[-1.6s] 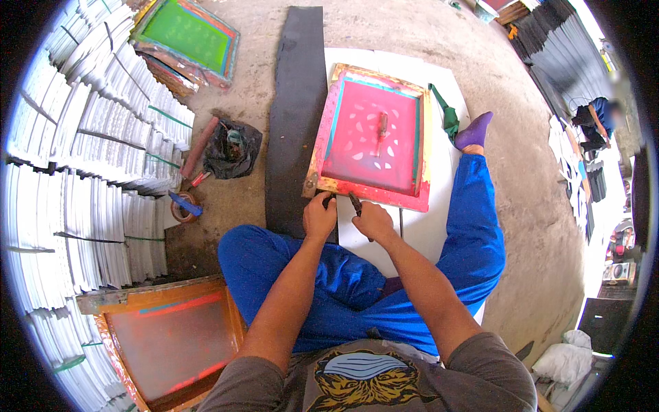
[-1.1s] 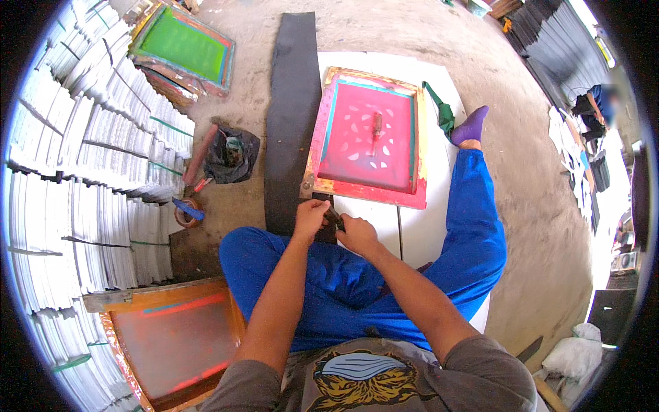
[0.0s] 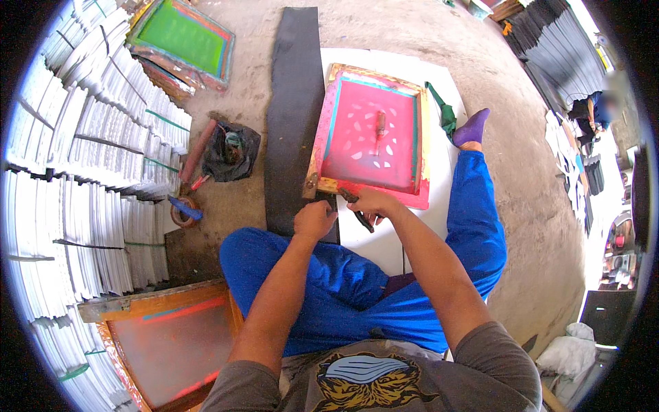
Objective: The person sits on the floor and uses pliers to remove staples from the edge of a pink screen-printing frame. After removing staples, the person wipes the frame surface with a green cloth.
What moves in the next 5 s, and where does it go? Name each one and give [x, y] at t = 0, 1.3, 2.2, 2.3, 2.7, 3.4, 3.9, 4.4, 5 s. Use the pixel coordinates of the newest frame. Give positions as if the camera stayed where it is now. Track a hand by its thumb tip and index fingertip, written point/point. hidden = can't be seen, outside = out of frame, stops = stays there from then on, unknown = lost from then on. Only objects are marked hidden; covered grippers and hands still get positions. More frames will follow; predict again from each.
black pliers: [357, 209] [348, 206] [320, 228] [318, 228] [360, 204] [361, 202] [352, 199] [321, 225] [351, 188]
left hand: [335, 216]/[327, 212] [325, 198]/[321, 192] [306, 202]/[305, 209] [304, 204]/[300, 208] [320, 216]/[306, 215] [331, 210]/[320, 211] [329, 204]/[319, 204] [309, 202]/[307, 213] [315, 208]/[300, 206]
right hand: [348, 208]/[360, 212] [347, 213]/[355, 213] [313, 233]/[323, 239] [313, 235]/[323, 238] [350, 204]/[361, 203] [358, 204]/[360, 200] [352, 211]/[356, 206] [319, 237]/[326, 232] [361, 195]/[361, 192]

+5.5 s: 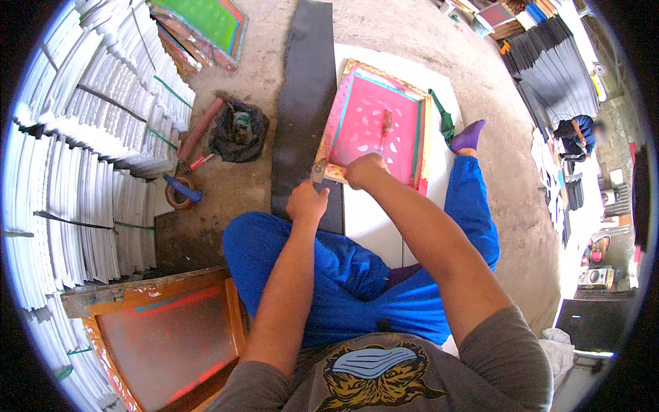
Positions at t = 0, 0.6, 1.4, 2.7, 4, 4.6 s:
black pliers: hidden hidden [351, 215] [346, 200] [335, 206] [349, 199]
left hand: [327, 191]/[311, 188] [326, 187]/[312, 188] [338, 186]/[333, 183] [322, 203]/[306, 196] [323, 193]/[314, 195] [313, 199]/[299, 200]
right hand: [359, 183]/[362, 178] [365, 183]/[364, 180] [349, 225]/[358, 224] [338, 198]/[345, 202] [336, 219]/[341, 212] [341, 195]/[348, 204]

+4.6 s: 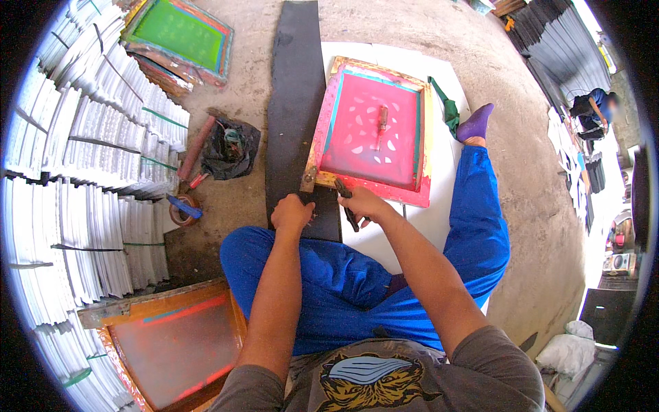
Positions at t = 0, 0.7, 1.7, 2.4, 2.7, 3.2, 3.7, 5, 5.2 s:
black pliers: [347, 204] [346, 200] [328, 212] [352, 201] [347, 199] [341, 195] [335, 198] [351, 218] [353, 219]
left hand: [311, 206]/[298, 208] [319, 202]/[306, 205] [313, 197]/[307, 206] [310, 204]/[297, 207] [316, 201]/[303, 207] [321, 199]/[307, 201] [317, 195]/[306, 200] [331, 200]/[324, 173] [335, 202]/[331, 176]
right hand: [338, 201]/[347, 208] [343, 207]/[348, 209] [332, 225]/[335, 215] [340, 199]/[348, 208] [336, 194]/[347, 204] [336, 197]/[343, 204] [334, 212]/[339, 208] [345, 216]/[351, 223] [347, 219]/[351, 223]

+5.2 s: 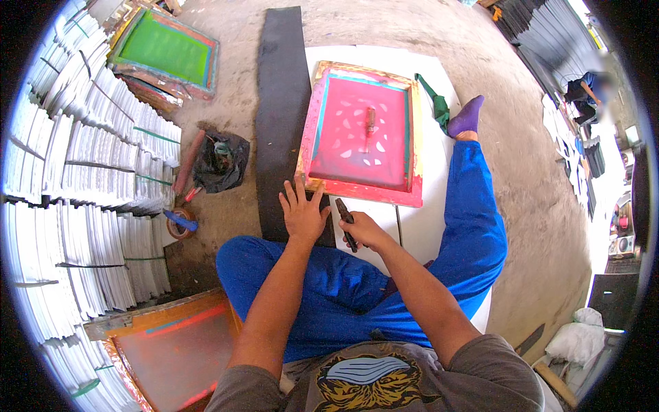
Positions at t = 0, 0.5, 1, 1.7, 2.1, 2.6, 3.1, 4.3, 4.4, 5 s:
black pliers: [347, 224] [352, 230] [354, 236] [343, 223] [357, 218] hidden hidden [361, 223] stops
left hand: [327, 207]/[322, 181] [324, 191]/[319, 181] [323, 181]/[317, 177] [290, 215]/[282, 207] [300, 204]/[294, 201] [303, 194]/[297, 185] [300, 194]/[297, 186] [294, 188]/[293, 181] stops
right hand: [340, 223]/[345, 228] [343, 232]/[349, 235] [345, 236]/[350, 239] [338, 230]/[349, 222] [352, 227]/[364, 215] [332, 213]/[340, 184] [346, 212]/[358, 187] [362, 205]/[367, 193] [362, 205]/[368, 193] [372, 214]/[384, 197]

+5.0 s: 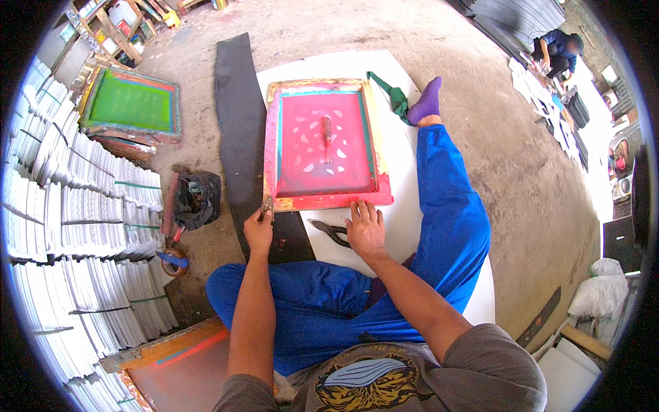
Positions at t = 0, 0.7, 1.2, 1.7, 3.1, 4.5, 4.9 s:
left hand: [269, 211]/[268, 207] [269, 212]/[267, 207] [270, 210]/[267, 204] [244, 203]/[236, 197] [258, 228]/[258, 222] [254, 223]/[253, 221] [253, 228]/[253, 227]
right hand: [347, 220]/[355, 202] [332, 196]/[336, 195] [315, 198]/[316, 195] [267, 208]/[272, 205] [288, 236]/[286, 210] [280, 262]/[266, 246] [279, 262]/[265, 243]

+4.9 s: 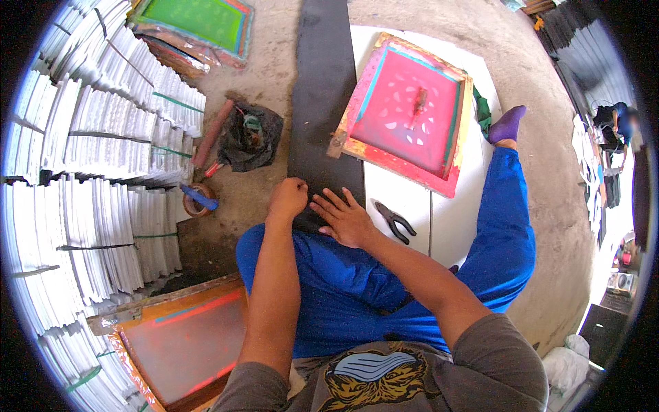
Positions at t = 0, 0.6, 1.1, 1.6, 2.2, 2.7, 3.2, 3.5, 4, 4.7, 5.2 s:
bunch of small red-stained staples: [330, 205] [330, 205] [330, 205] [330, 205] [319, 195] [320, 191] [323, 191] [317, 160] [242, 125] hidden hidden
left hand: [304, 186]/[302, 184] [304, 197]/[303, 195] [306, 204]/[305, 204] [310, 200]/[313, 198] [308, 193]/[312, 188] [311, 192]/[314, 188] [308, 182]/[312, 177] [288, 162]/[275, 146] [292, 168]/[275, 155] [291, 160]/[272, 141] [298, 163]/[287, 144]
right hand: [322, 232]/[313, 206] [335, 233]/[331, 204] [334, 224]/[341, 194] [330, 215]/[338, 189] [323, 201]/[328, 185] [327, 198]/[327, 192] [328, 193]/[333, 191] [318, 162]/[323, 167] [250, 130]/[259, 129] [307, 151]/[303, 144] [339, 194]/[327, 178]

